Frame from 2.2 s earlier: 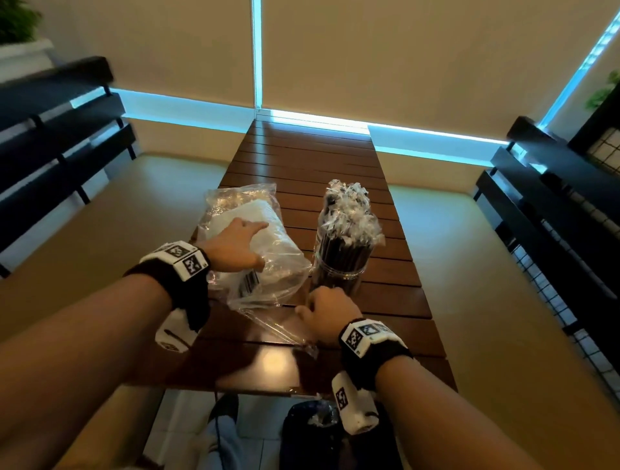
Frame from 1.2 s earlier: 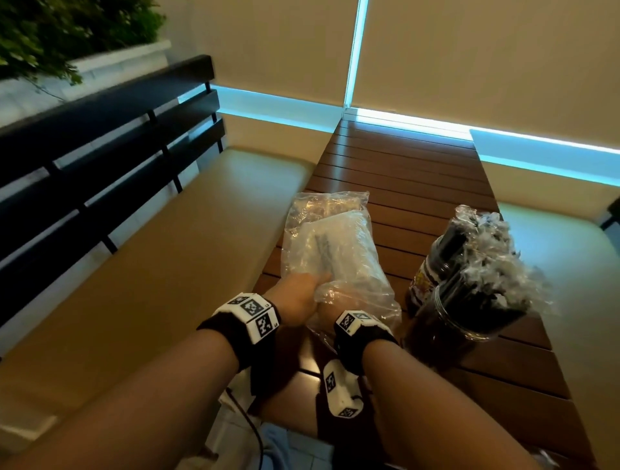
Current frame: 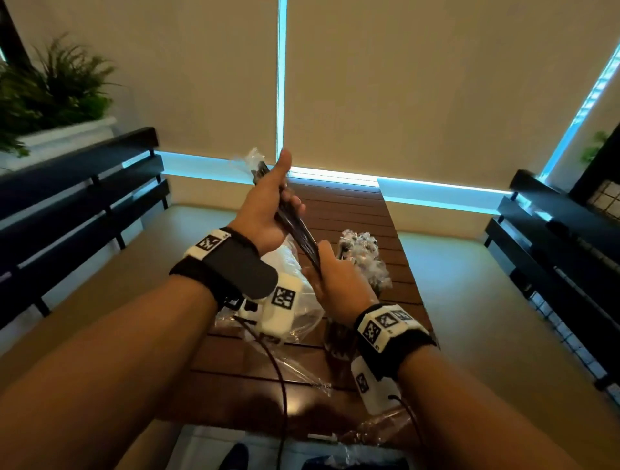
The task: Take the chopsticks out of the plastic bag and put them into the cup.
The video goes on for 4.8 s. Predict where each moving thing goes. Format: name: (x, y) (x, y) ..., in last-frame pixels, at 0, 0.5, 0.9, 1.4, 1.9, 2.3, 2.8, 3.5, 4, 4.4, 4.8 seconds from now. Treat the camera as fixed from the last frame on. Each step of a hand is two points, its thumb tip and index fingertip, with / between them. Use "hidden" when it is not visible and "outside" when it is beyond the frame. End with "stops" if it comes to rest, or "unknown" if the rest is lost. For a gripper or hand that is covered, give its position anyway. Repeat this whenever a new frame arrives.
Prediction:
bunch of wrapped black chopsticks: (289, 215) (316, 223) (325, 230) (340, 229) (354, 251) hidden hidden hidden hidden hidden hidden
left hand: (293, 152)/(290, 183) (333, 167)/(322, 198) (335, 181)/(333, 201) (360, 207)/(350, 237) (377, 250)/(361, 252) (379, 253)/(377, 239) (391, 291)/(367, 249) (343, 248)/(368, 266) (341, 245)/(361, 267) (342, 244)/(370, 280) (352, 250)/(375, 287)
right hand: (302, 267)/(314, 257) (342, 299)/(391, 260) (337, 298)/(379, 271) (339, 299)/(376, 272) (342, 300)/(376, 273) (340, 300)/(375, 273) (352, 295)/(379, 270) (347, 270)/(355, 257) (350, 276)/(356, 271) (346, 274)/(349, 282) (366, 276)/(369, 284)

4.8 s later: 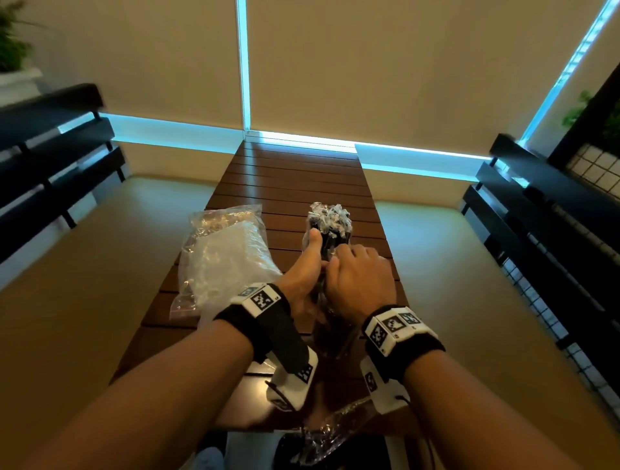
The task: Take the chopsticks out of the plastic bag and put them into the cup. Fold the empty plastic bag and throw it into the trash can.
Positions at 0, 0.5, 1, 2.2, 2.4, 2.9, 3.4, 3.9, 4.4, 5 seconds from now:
clear plastic bag: (231, 264) (233, 274) (228, 273) (234, 242) (231, 222) (234, 325) (230, 331) (232, 319) (243, 318) (242, 315)
thin clear plastic wrapper: (271, 366) (271, 366) (271, 366) (271, 366) (231, 356) hidden hidden hidden hidden hidden
left hand: (317, 228)/(346, 269) (230, 242)/(231, 255) (227, 304)/(225, 296) (225, 200)/(209, 179) (221, 194)/(213, 174) (222, 390)/(230, 363) (230, 403)/(234, 373) (231, 367)/(226, 371) (243, 384)/(238, 359) (247, 362)/(259, 340)
right hand: (334, 259)/(338, 266) (254, 237)/(254, 231) (229, 325)/(239, 296) (258, 388)/(259, 378) (272, 375)/(270, 372) (270, 372)/(270, 364) (267, 401)/(262, 378) (263, 374)/(256, 359) (264, 364)/(258, 351) (264, 356)/(262, 356)

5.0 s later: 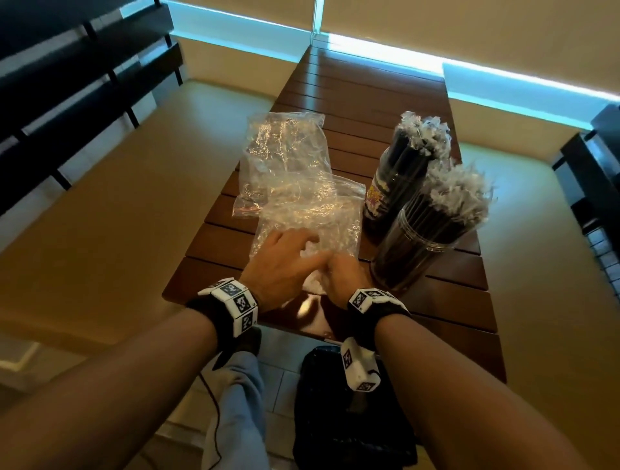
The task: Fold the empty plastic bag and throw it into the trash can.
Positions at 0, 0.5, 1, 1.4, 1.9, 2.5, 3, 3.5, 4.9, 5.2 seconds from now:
clear plastic bag: (310, 225) (307, 231) (305, 234) (301, 227) (308, 240) (305, 243) (308, 243) (309, 209) (288, 246) (290, 244)
clear plastic zip bag: (284, 160) (284, 160) (284, 160) (284, 160) (284, 160) (284, 160) (284, 160) (284, 160) (256, 181) (265, 197)
left hand: (308, 272)/(323, 253) (297, 282)/(295, 271) (306, 267)/(299, 256) (299, 251)/(289, 256) (282, 272)/(288, 256) (301, 244)/(290, 247) (299, 237)/(294, 234) (300, 215)/(302, 215) (266, 211)/(272, 212) (236, 184)/(195, 162)
right hand: (321, 272)/(319, 271) (313, 290)/(325, 281) (324, 264)/(322, 258) (311, 270)/(324, 267) (317, 256)/(319, 253) (318, 246)/(322, 244) (306, 261)/(316, 248) (324, 197)/(329, 203) (283, 263)/(285, 229) (285, 255)/(301, 239)

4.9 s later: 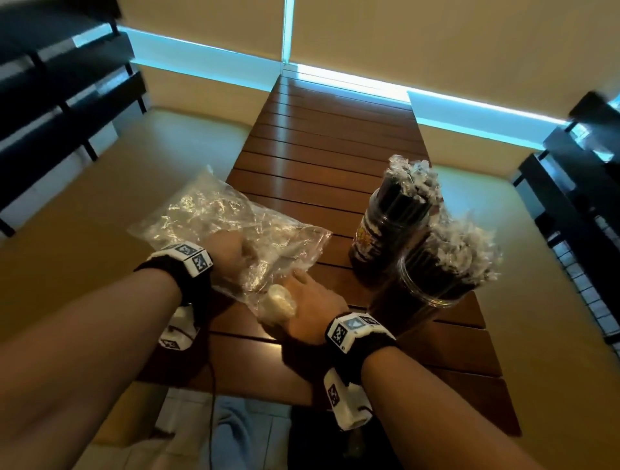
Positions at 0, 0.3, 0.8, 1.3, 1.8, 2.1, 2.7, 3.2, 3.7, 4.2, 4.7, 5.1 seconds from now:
clear plastic bag: (277, 302) (279, 299) (281, 270) (288, 314) (298, 310) (298, 298) (279, 293) (281, 300) (275, 297) (274, 293) (272, 292) (269, 290)
clear plastic zip bag: (237, 233) (246, 244) (260, 170) (236, 256) (257, 266) (262, 274) (251, 257) (250, 259) (246, 254) (250, 264) (244, 262) (242, 273)
left hand: (249, 262)/(256, 261) (213, 231)/(165, 209) (216, 156)/(207, 146) (245, 324)/(243, 280) (255, 296)/(249, 287) (237, 300)/(240, 291) (244, 299)/(251, 292) (233, 291)/(237, 278) (230, 294)/(247, 279) (242, 283)/(246, 273) (225, 279)/(234, 272) (222, 279)/(215, 285)
right hand: (273, 324)/(272, 282) (275, 315)/(289, 291) (277, 290)/(288, 264) (282, 332)/(293, 299) (292, 331)/(305, 310) (297, 312)/(301, 281) (282, 311)/(284, 272) (279, 312)/(287, 289) (271, 309)/(282, 284) (276, 302)/(279, 289) (267, 312)/(267, 277) (266, 301)/(267, 278)

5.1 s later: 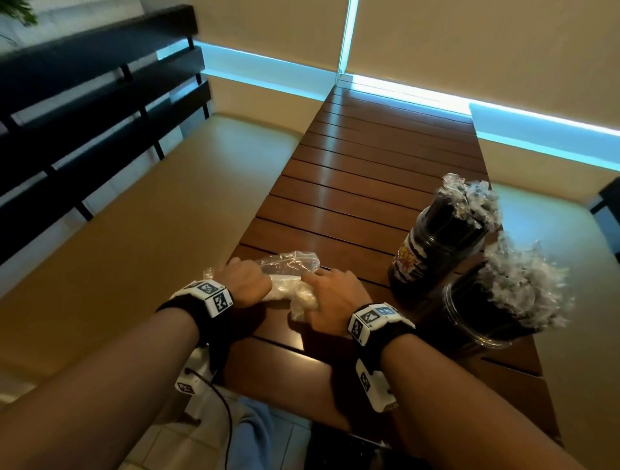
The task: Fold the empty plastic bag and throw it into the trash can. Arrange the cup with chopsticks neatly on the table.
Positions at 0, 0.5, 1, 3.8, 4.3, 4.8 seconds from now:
clear plastic bag: (303, 299) (302, 290) (320, 234) hidden hidden hidden
clear plastic zip bag: (279, 279) (265, 277) (285, 221) hidden hidden hidden
left hand: (260, 283)/(253, 287) (246, 301)/(266, 261) (277, 219)/(297, 205) unknown
right hand: (299, 310)/(303, 288) (298, 295)/(302, 292) (305, 235)/(315, 229) unknown

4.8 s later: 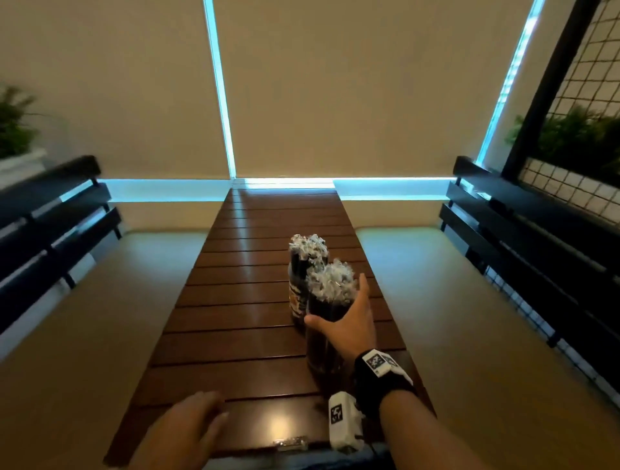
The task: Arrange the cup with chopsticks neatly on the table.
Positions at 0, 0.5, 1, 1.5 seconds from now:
clear cup of wrapped chopsticks: (329, 320) (331, 310) (335, 288) (291, 250)
labeled jar of wrapped chopsticks: (304, 281) (305, 276) (303, 268) (255, 252)

